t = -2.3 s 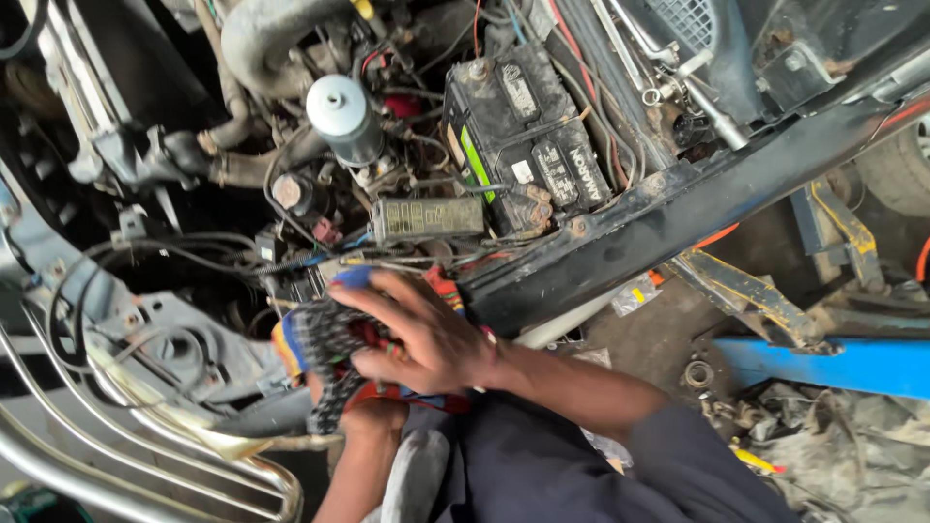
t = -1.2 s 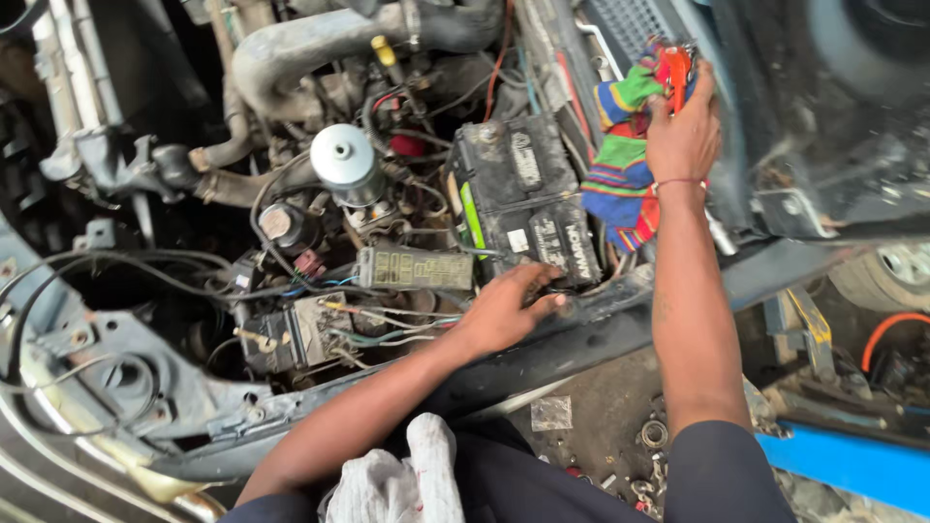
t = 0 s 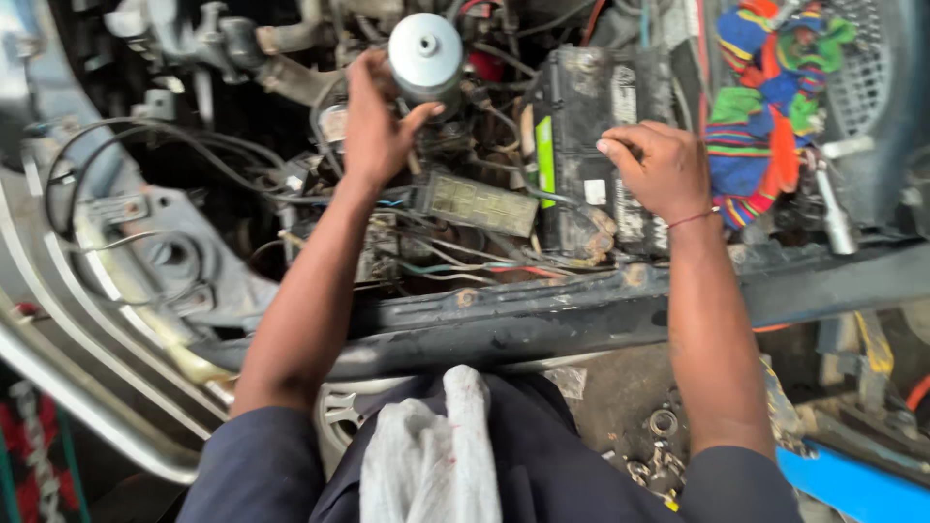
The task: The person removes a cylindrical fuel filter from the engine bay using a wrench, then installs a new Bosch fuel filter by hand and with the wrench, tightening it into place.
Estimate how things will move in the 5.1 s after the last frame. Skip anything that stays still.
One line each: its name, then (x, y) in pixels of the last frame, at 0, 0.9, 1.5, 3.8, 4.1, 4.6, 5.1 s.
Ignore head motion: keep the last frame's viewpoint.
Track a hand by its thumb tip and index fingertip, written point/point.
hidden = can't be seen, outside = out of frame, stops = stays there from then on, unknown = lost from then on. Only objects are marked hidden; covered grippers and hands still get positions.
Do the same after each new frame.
multicoloured striped cloth bundle: (763, 113) (763, 113) (763, 113) hidden (830, 107) (796, 89) (721, 103)
left hand: (439, 110)/(384, 60) (438, 135)/(429, 124) (440, 136)/(426, 123) unknown
right hand: (598, 143)/(606, 135) (811, 70)/(826, 85) (723, 227)/(778, 209) (798, 208)/(820, 190) (792, 192)/(797, 167) (782, 205)/(796, 207) (766, 310)/(770, 306)

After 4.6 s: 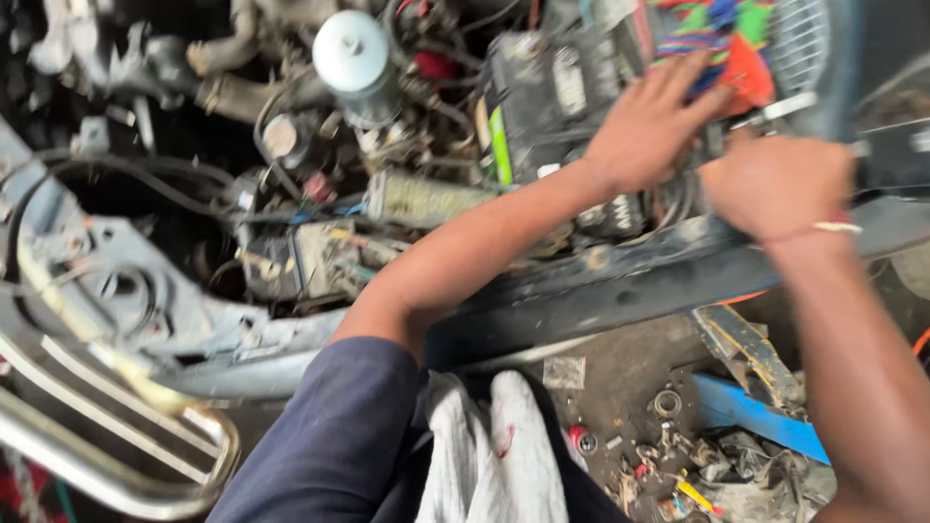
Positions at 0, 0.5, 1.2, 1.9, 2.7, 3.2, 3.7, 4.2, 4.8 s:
multicoloured striped cloth bundle: (715, 46) (586, 73) stops
silver ring wrench: hidden (693, 237) (427, 138) (419, 203) (413, 186) (416, 137) (537, 120) (584, 139) (532, 136)
cylindrical fuel filter with metal pump head: (357, 70) (357, 70) (357, 70) (357, 70) (357, 70) (357, 70) (357, 70) (357, 70) (351, 95)
left hand: (688, 144)/(727, 83) (674, 196)/(702, 167) (393, 167)/(376, 134) (358, 180)/(370, 134) (341, 176)/(352, 137) (336, 176)/(352, 146) (364, 161)/(352, 144) (365, 158)/(345, 147) (355, 161)/(340, 152)
right hand: (731, 167)/(747, 166) (718, 275)/(723, 270) (442, 143)/(452, 154) (420, 185)/(415, 191) (412, 188)/(405, 173) (428, 155)/(423, 139) (552, 138)/(556, 121) (583, 146)/(598, 119) (321, 123)/(318, 54)

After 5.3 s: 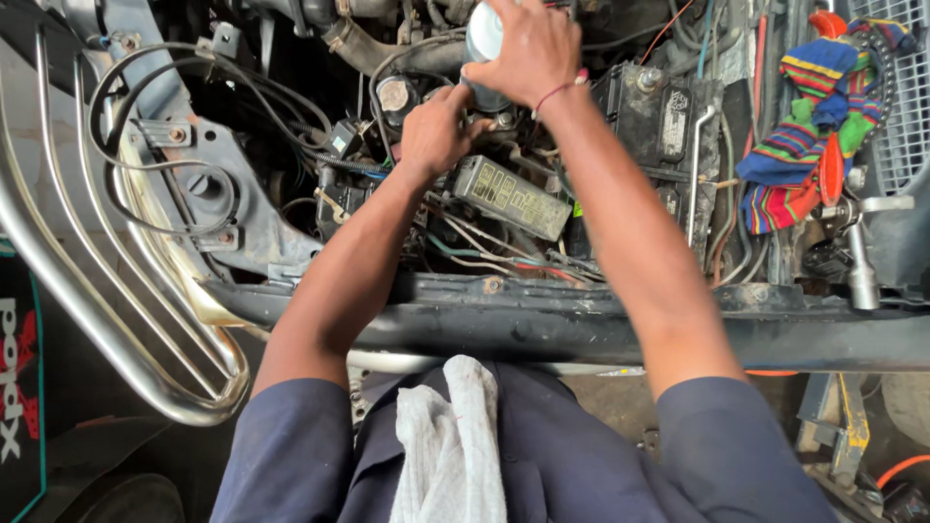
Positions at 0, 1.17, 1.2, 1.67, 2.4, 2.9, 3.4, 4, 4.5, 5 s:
left hand: (483, 125)/(467, 110) (485, 130)/(469, 106) (484, 129)/(472, 107) (488, 122)/(467, 102) (485, 123)/(475, 108) (485, 131)/(467, 120) (484, 117)/(468, 105) (486, 116)/(466, 99) (467, 122)/(474, 105) (456, 104)/(468, 102)

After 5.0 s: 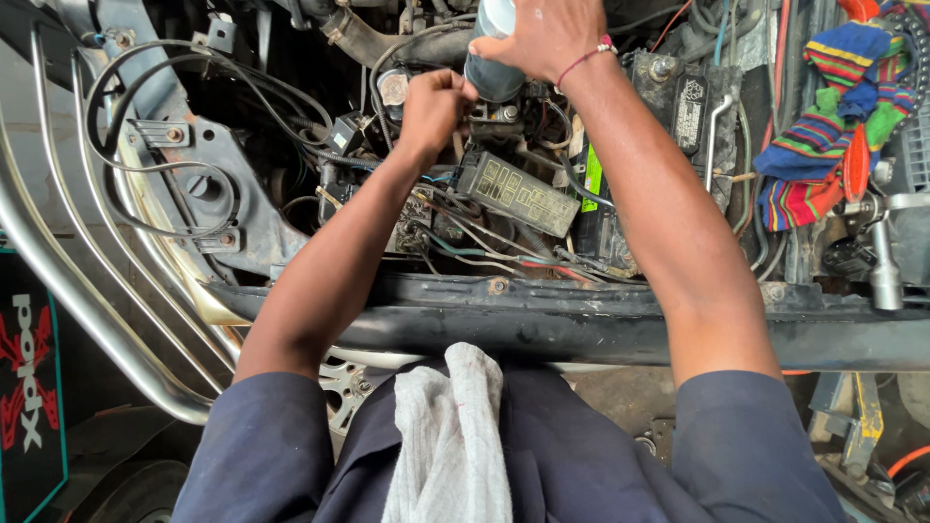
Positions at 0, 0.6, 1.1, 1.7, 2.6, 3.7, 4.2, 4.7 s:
left hand: (465, 97)/(477, 94) (509, 110)/(504, 115) (518, 115)/(511, 118) (511, 111)/(508, 115) (507, 117)/(503, 120) (508, 112)/(502, 107) (513, 110)/(500, 105) (409, 91)/(415, 122)

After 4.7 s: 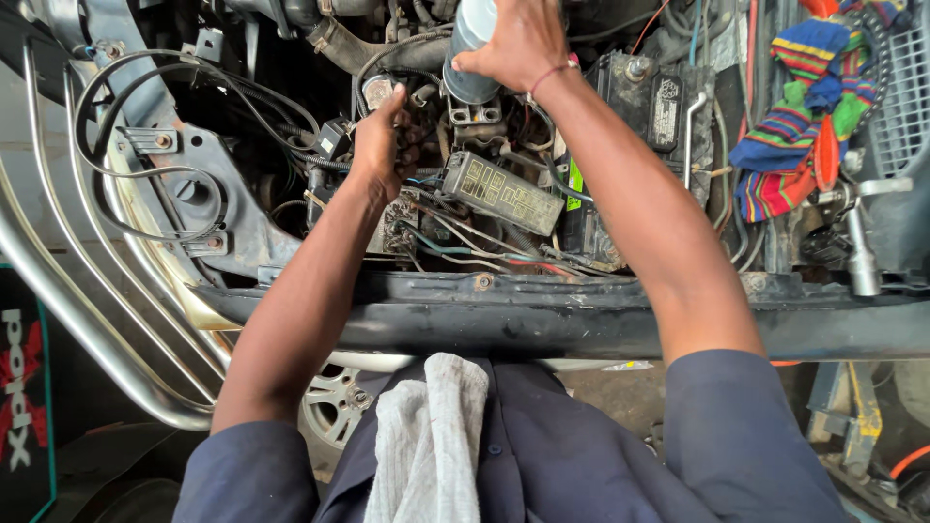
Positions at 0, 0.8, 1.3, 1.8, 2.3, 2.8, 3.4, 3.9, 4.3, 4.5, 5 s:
cylindrical fuel filter with metal pump head: hidden (500, 59) (481, 40) (494, 52) (494, 63) (487, 90) (480, 93) (518, 62) (518, 72) (514, 75) (496, 90)
long curved rubber fuel hose: (363, 64) (363, 64) (363, 64) (363, 64) (363, 64) (363, 64) (399, 44) (375, 75) (363, 76) (367, 81) (408, 66)
left hand: (396, 92)/(402, 122) (426, 111)/(424, 53) (488, 54)/outside (506, 74)/outside (507, 77)/(491, 10) (487, 110)/(485, 51) (452, 18)/(449, 26) (400, 60)/(393, 57) (405, 63)/(367, 53) (405, 66)/(370, 77) (437, 41)/(430, 51)

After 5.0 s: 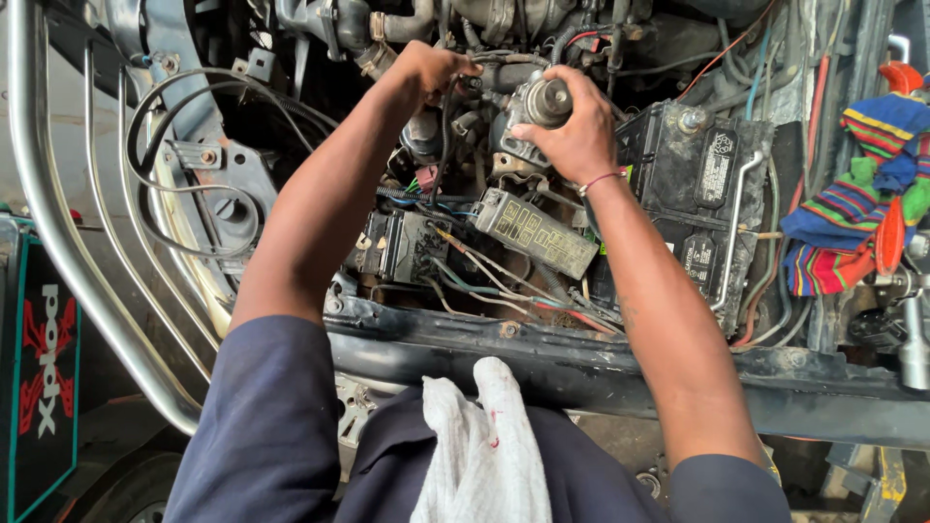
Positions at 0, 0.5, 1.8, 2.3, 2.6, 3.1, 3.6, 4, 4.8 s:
cylindrical fuel filter with metal pump head: (533, 116) (537, 115) (524, 113) (524, 114) (525, 117) (528, 117) (513, 120) stops
long curved rubber fuel hose: (449, 87) (462, 90) (463, 100) (467, 100) (458, 100) (457, 111) (419, 75) stops
left hand: (480, 66)/(471, 75) (480, 67)/(475, 82) (480, 83)/(457, 96) (480, 88)/(456, 95) (461, 71)/(439, 83) (482, 78)/(472, 85) (514, 92)/(510, 75) (513, 92)/(514, 86) (510, 89)/(518, 88)
right hand: (517, 129)/(549, 78) (519, 124)/(557, 77) (507, 127)/(537, 59) (504, 130)/(532, 67) (507, 134)/(532, 79) (518, 141)/(520, 85) (500, 146)/(520, 79) (540, 121)/(548, 65) (558, 75)/(559, 65)

